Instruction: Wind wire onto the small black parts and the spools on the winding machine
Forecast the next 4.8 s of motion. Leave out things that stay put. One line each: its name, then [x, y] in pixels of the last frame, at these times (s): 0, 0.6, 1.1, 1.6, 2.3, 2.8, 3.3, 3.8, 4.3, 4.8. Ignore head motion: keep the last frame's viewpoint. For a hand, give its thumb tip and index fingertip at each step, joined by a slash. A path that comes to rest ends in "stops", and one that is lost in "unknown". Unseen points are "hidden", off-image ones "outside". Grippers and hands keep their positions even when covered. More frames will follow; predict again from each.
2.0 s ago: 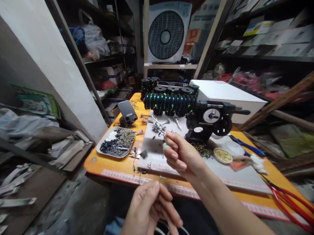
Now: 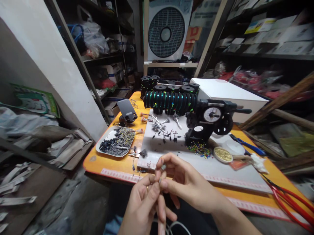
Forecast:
thin wire with small black parts: [159, 181] [160, 180] [161, 177] [165, 157] [159, 173] [154, 184] [152, 179] [150, 173] [150, 173] hidden
thin wire with small black parts: hidden hidden hidden hidden hidden hidden [164, 138] [174, 139] [172, 141] [171, 143]
left hand: [160, 181]/[168, 183] [160, 181]/[167, 182] [163, 177]/[166, 179] [164, 155]/[169, 166] [161, 169]/[166, 179] [156, 168]/[162, 163] [148, 172]/[150, 164] [173, 172]/[183, 194] [167, 184]/[183, 206] [165, 172]/[173, 159]
right hand: [160, 180]/[158, 168] [161, 175]/[158, 162] [164, 175]/[163, 163] [171, 132]/[160, 141] [160, 132]/[167, 146] [166, 124]/[160, 121] [165, 121]/[165, 134] [177, 128]/[183, 145] [174, 129]/[180, 145] [172, 133]/[163, 140]

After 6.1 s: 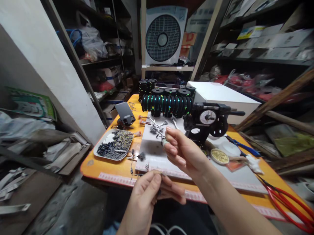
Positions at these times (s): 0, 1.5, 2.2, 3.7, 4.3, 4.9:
thin wire with small black parts: hidden hidden hidden [163, 142] [171, 149] [166, 152]
left hand: [163, 173]/[172, 185] [164, 178]/[158, 164] [166, 161]/[169, 175] [154, 178]/[148, 160] [174, 161]/[180, 168] [169, 164]/[178, 180]
right hand: [166, 127]/[174, 142] [165, 128]/[172, 145] [163, 130]/[173, 145] [159, 125]/[156, 126] [173, 134]/[177, 151] [167, 135]/[173, 151]

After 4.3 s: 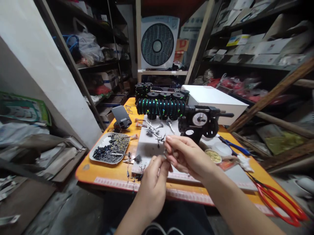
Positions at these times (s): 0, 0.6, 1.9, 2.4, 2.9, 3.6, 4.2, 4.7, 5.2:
thin wire with small black parts: [165, 150] [160, 154] [158, 148] [159, 153] [159, 167] [159, 175] [159, 175] [160, 142] [161, 154]
left hand: [169, 162]/[174, 169] [163, 165]/[172, 181] [159, 149]/[168, 155] [163, 161]/[166, 179] [158, 171]/[166, 188] [159, 180]/[166, 199] [162, 180]/[168, 184] [161, 146]/[163, 142] [163, 164]/[164, 176]
right hand: [166, 136]/[170, 152] [160, 137]/[167, 152] [157, 143]/[155, 157] [159, 133]/[168, 147] [161, 132]/[169, 146] stops

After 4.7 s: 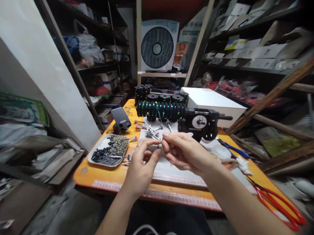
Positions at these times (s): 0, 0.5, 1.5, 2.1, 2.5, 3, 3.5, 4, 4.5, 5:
thin wire with small black parts: [160, 145] [161, 158] [156, 177] [151, 176] hidden hidden hidden hidden hidden hidden
thin wire with small black parts: hidden hidden hidden hidden [158, 147] [166, 149] [165, 155] [165, 155] [164, 157] [165, 165]
left hand: [161, 149]/[163, 145] [163, 168]/[164, 180] [154, 180]/[158, 179] [153, 182]/[155, 175] [147, 179]/[148, 169] [167, 170]/[175, 191] [160, 191]/[177, 221] [165, 196]/[179, 195] [165, 163]/[174, 173] [163, 178]/[174, 194]
right hand: [163, 133]/[168, 150] [162, 135]/[169, 148] [156, 166]/[157, 173] [162, 144]/[157, 139] [159, 131]/[159, 140] [168, 138]/[173, 152] [167, 140]/[172, 154] [166, 142]/[165, 154] [166, 143]/[159, 153] [168, 135]/[177, 150]

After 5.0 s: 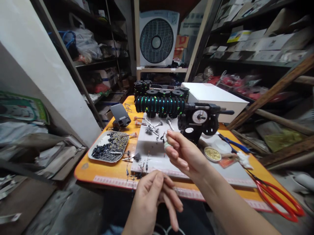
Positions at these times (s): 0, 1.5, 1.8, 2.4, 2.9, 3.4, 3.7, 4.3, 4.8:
thin wire with small black parts: [163, 160] [161, 190] [162, 191] [161, 183] [165, 157] [160, 162] [161, 168] hidden hidden
left hand: [162, 173]/[173, 188] [163, 191]/[170, 209] [163, 192]/[171, 210] [162, 181]/[171, 187] [163, 157]/[170, 169] [161, 164]/[168, 173] [163, 171]/[169, 183] [158, 174]/[155, 162] [155, 170]/[158, 161]
right hand: [167, 130]/[175, 145] [162, 186]/[163, 192] [163, 185]/[163, 190] [164, 183]/[165, 188] [175, 140]/[164, 144] [162, 138]/[170, 152] [164, 135]/[171, 150] [163, 125]/[160, 123] [167, 125]/[166, 138]

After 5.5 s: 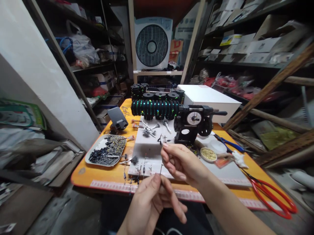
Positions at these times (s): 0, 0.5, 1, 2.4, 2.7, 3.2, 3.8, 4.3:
thin wire with small black parts: [161, 147] [165, 155] [165, 155] [163, 166] [162, 172] [163, 176] [165, 169] [166, 149]
left hand: [159, 173]/[172, 195] [157, 194]/[173, 217] [159, 199]/[176, 225] [160, 183]/[173, 200] [159, 190]/[170, 215] unknown
right hand: [163, 143]/[166, 160] [165, 143]/[169, 158] [166, 143]/[169, 159] [165, 135]/[173, 151] stops

